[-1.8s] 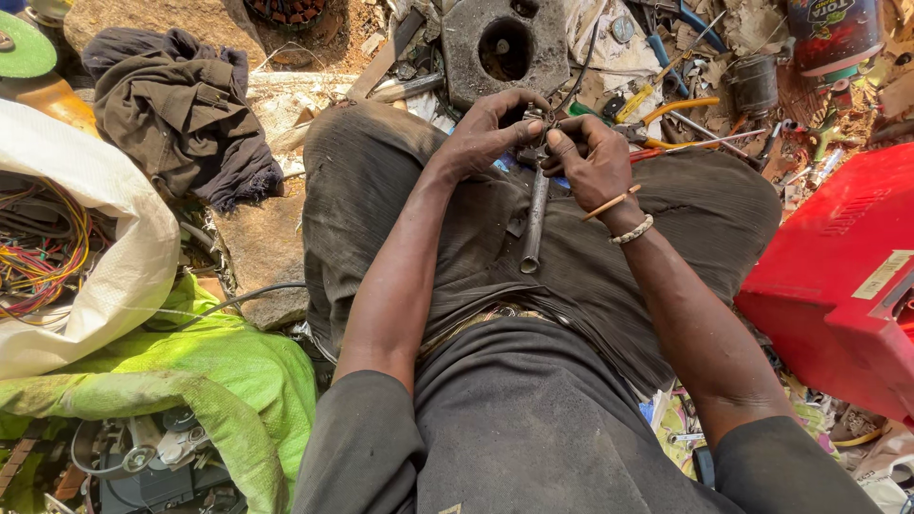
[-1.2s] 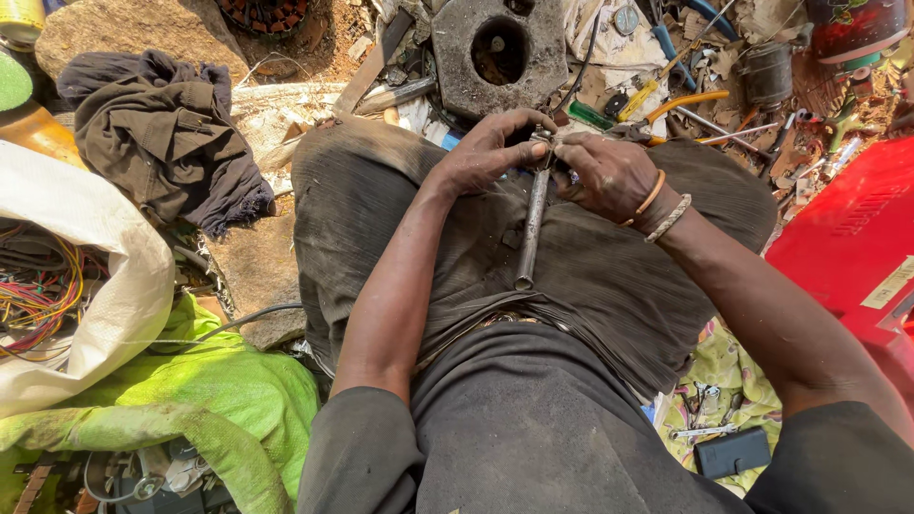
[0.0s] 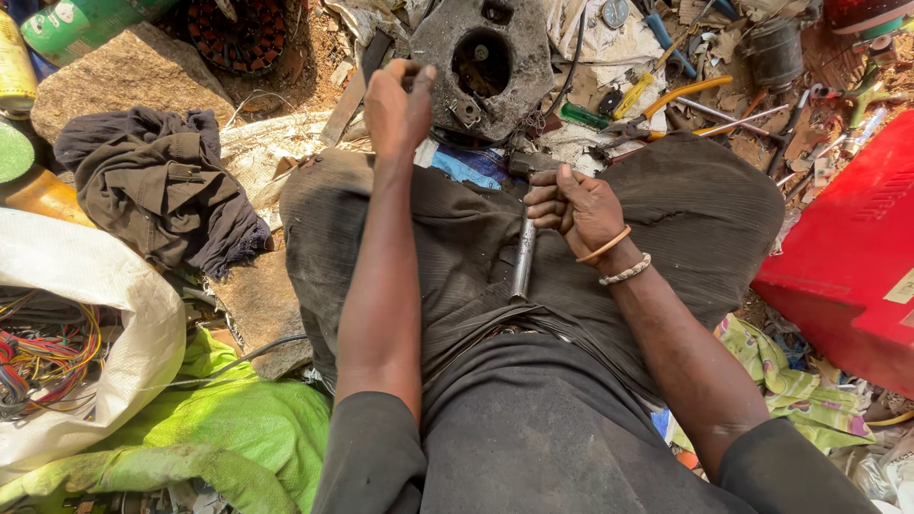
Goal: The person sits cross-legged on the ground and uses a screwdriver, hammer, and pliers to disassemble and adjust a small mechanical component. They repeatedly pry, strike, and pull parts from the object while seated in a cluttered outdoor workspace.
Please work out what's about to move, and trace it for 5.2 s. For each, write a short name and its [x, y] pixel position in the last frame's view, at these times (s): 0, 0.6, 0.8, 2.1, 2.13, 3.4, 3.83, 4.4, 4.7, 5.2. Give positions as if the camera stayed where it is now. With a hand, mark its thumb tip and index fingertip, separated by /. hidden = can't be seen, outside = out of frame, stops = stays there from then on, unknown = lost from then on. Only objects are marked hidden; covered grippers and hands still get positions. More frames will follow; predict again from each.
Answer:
small metal mechanical component: [466, 111] [466, 111] [466, 111] [466, 111] [466, 111] [466, 111] [466, 111] [466, 111] [466, 111] [486, 80]
metal-handled hammer: [527, 228] [547, 204] [551, 205] [588, 164] [581, 168] [613, 182] [533, 212] [581, 197] [566, 206] [567, 200]
flat steel chisel: [354, 91] [374, 58] outside [462, 112] [462, 112] [473, 124] [491, 103] [435, 97] [331, 64] [337, 83]
left hand: [426, 72]/[419, 77] [361, 69]/[361, 75] [359, 40]/[344, 28] [477, 106]/[485, 100] [478, 106]/[485, 98] [485, 118]/[494, 104] [488, 137]/[501, 113] [461, 87]/[461, 78] [349, 55]/[344, 66] [494, 105]/[471, 64]
right hand: [556, 177]/[534, 173] [522, 274]/[548, 221] [529, 264]/[554, 209] [541, 248]/[582, 179] [534, 245]/[575, 175] [563, 258]/[599, 197] [518, 279]/[540, 220] [554, 247]/[563, 216] [554, 206]/[543, 211] [559, 205]/[568, 198]

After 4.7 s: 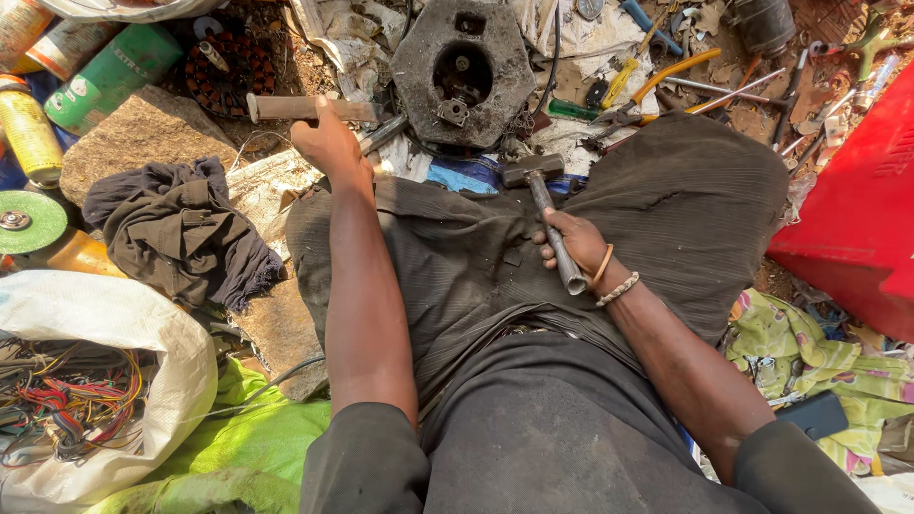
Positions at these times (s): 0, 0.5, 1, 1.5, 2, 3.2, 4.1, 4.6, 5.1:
small metal mechanical component: [453, 111] [458, 94] [447, 154] [435, 223] [455, 335] [472, 302] [421, 334] [405, 351] [391, 401]
metal-handled hammer: [547, 214] [542, 212] [536, 248] stops
flat steel chisel: [311, 109] [323, 131] stops
yellow-handled pliers: [643, 99] [643, 99] [624, 123] [611, 160] [528, 277] [539, 279] [546, 241] [539, 265] [552, 243]
left hand: [326, 98]/[324, 108] [472, 121]/[444, 86] [401, 152]/[425, 153] [413, 121]/[436, 152] [419, 137]/[449, 166] [470, 155]/[491, 185] [462, 165]/[488, 195] [440, 161]/[484, 172] [440, 150]/[490, 156]
right hand: [545, 211]/[537, 217] [549, 210]/[558, 201] [648, 101]/[640, 93] [615, 216]/[605, 138] [538, 301]/[500, 250] [537, 296]/[521, 298] [549, 259]/[534, 213] [536, 284]/[519, 281] [547, 267]/[536, 261]

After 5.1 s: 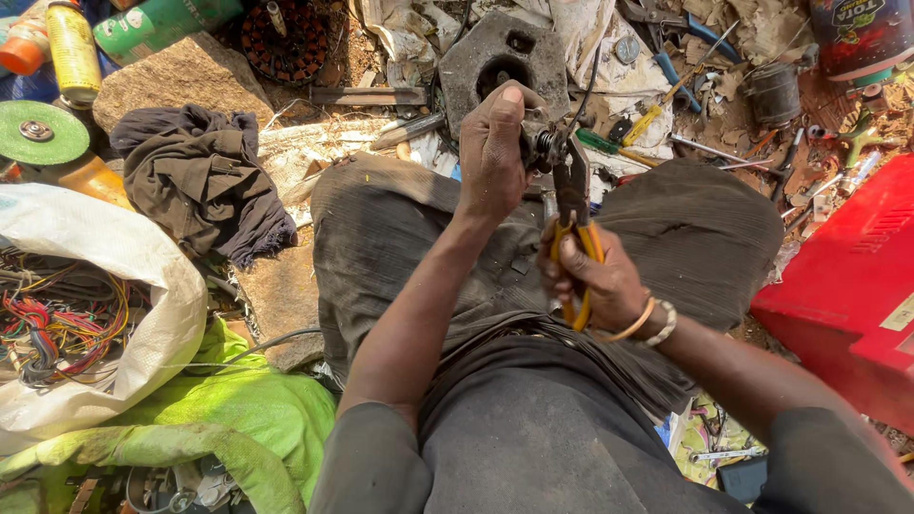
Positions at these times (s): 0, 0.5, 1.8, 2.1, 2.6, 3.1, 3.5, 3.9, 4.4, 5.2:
small metal mechanical component: [543, 147] [449, 103] [221, 108] [356, 156] [327, 256] [345, 262] [452, 250] [535, 249] [488, 207] [481, 195]
yellow-handled pliers: [573, 226] [601, 272] [582, 151] stops
small black tubular piece: hidden hidden [640, 240] [633, 188] [460, 226] hidden hidden hidden hidden hidden
left hand: [506, 100]/[542, 123] [424, 68]/[461, 91] [165, 43]/[221, 66] [320, 121]/[357, 135] [288, 231]/[330, 236] [345, 273]/[345, 229] [462, 274]/[424, 214] [525, 261]/[524, 223] [473, 196]/[491, 199] [470, 175]/[475, 171]
right hand: [566, 243]/[555, 238] [589, 275]/[582, 272] [631, 246]/[645, 229] [623, 201]/[617, 177] [466, 239]/[450, 197] [372, 289]/[359, 274] [491, 254]/[482, 228] [551, 250]/[543, 218] [574, 212]/[593, 196] [683, 140]/[686, 133]

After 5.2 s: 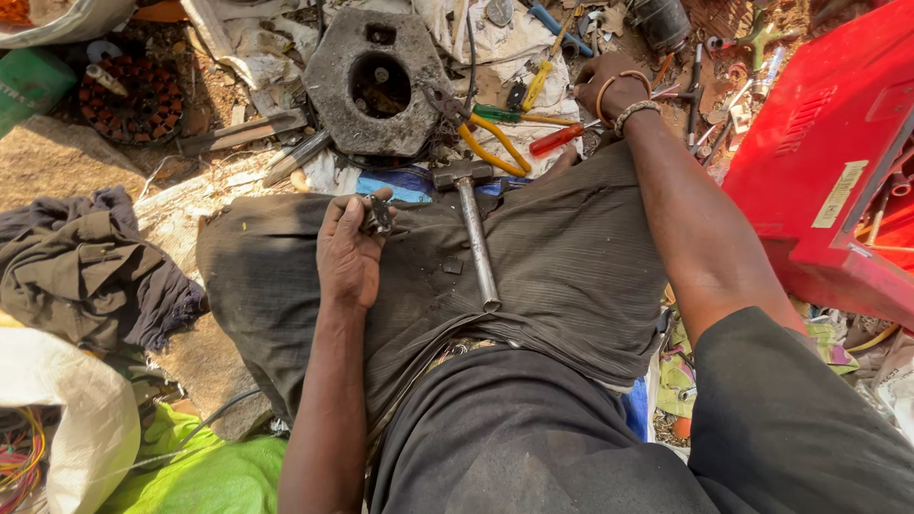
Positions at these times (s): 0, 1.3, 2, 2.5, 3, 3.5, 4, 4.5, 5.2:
small metal mechanical component: [376, 216] [359, 149] [348, 156] [351, 157] [350, 155] [349, 156] [347, 158] stops
long yellow-handled screwdriver: [548, 63] [573, 70] [469, 229] [468, 224] [469, 220] [472, 233] [479, 225] [482, 216] [481, 199]
left hand: [356, 199]/[362, 192] [331, 134]/[352, 124] [315, 130]/[340, 140] [318, 132]/[342, 140] [320, 135]/[343, 141] [314, 141]/[340, 142] [311, 139]/[337, 142] [308, 139]/[334, 142] [305, 141]/[327, 144]
right hand: [573, 96]/[575, 88] [576, 100]/[564, 86] [487, 261]/[488, 233] [487, 256]/[480, 227] [489, 254]/[481, 227] [484, 263]/[481, 241] [489, 251]/[488, 226] [496, 238]/[493, 217] [502, 225]/[513, 209]

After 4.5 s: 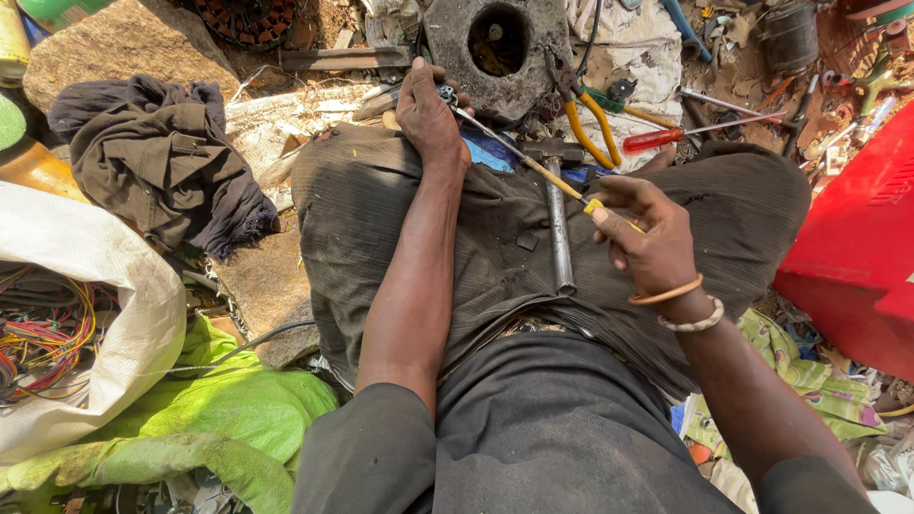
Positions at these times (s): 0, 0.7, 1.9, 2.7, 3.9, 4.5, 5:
small metal mechanical component: [447, 97] [437, 97] [436, 91] [433, 89] [537, 135] [531, 119] [529, 125]
long yellow-handled screwdriver: [570, 190] [571, 173] [569, 166] [571, 162] [686, 70] stops
left hand: [415, 66]/[438, 77] [409, 68]/[428, 78] [406, 70]/[424, 75] [404, 66]/[424, 74] [526, 85]/[528, 91] [532, 84]/[530, 101] [532, 92]/[527, 109]
right hand: [597, 214]/[596, 191] [608, 202]/[619, 188] [612, 201]/[623, 185] [616, 197]/[621, 182] [568, 127]/[572, 130] [547, 129]/[551, 135] [542, 132]/[540, 143]

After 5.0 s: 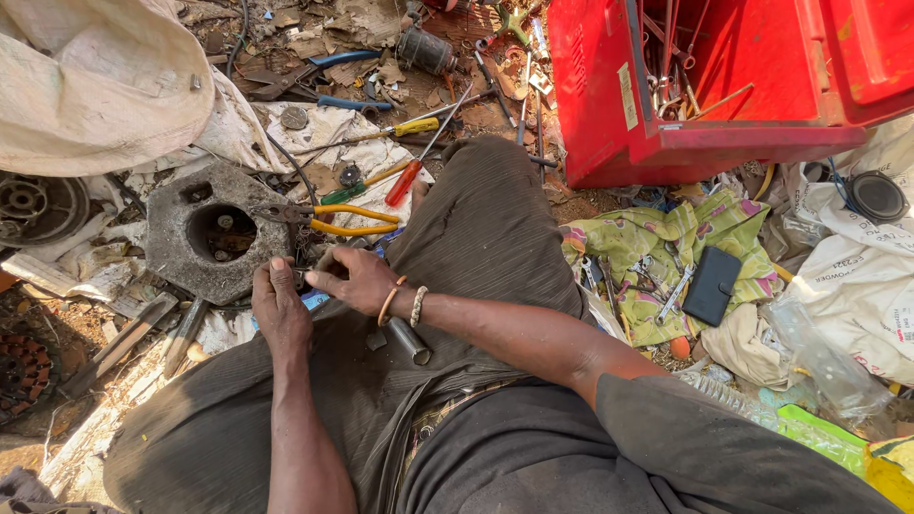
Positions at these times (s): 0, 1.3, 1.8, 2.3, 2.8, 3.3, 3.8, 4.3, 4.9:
small metal mechanical component: [301, 278] [324, 277] [275, 295] outside outside outside outside [264, 421] [310, 370]
left hand: [276, 261]/[293, 265] [316, 268]/[322, 271] [284, 278]/[295, 279] outside outside outside/[283, 490] outside/[230, 504] [212, 437]/[241, 382] [305, 400]/[285, 388]
right hand: [312, 277]/[324, 279] [332, 278]/[331, 265] [332, 283]/[325, 261] [318, 292]/[316, 288] [313, 298]/[305, 297] [309, 308]/[307, 301] outside [307, 437]/[261, 412] [323, 344]/[287, 333]

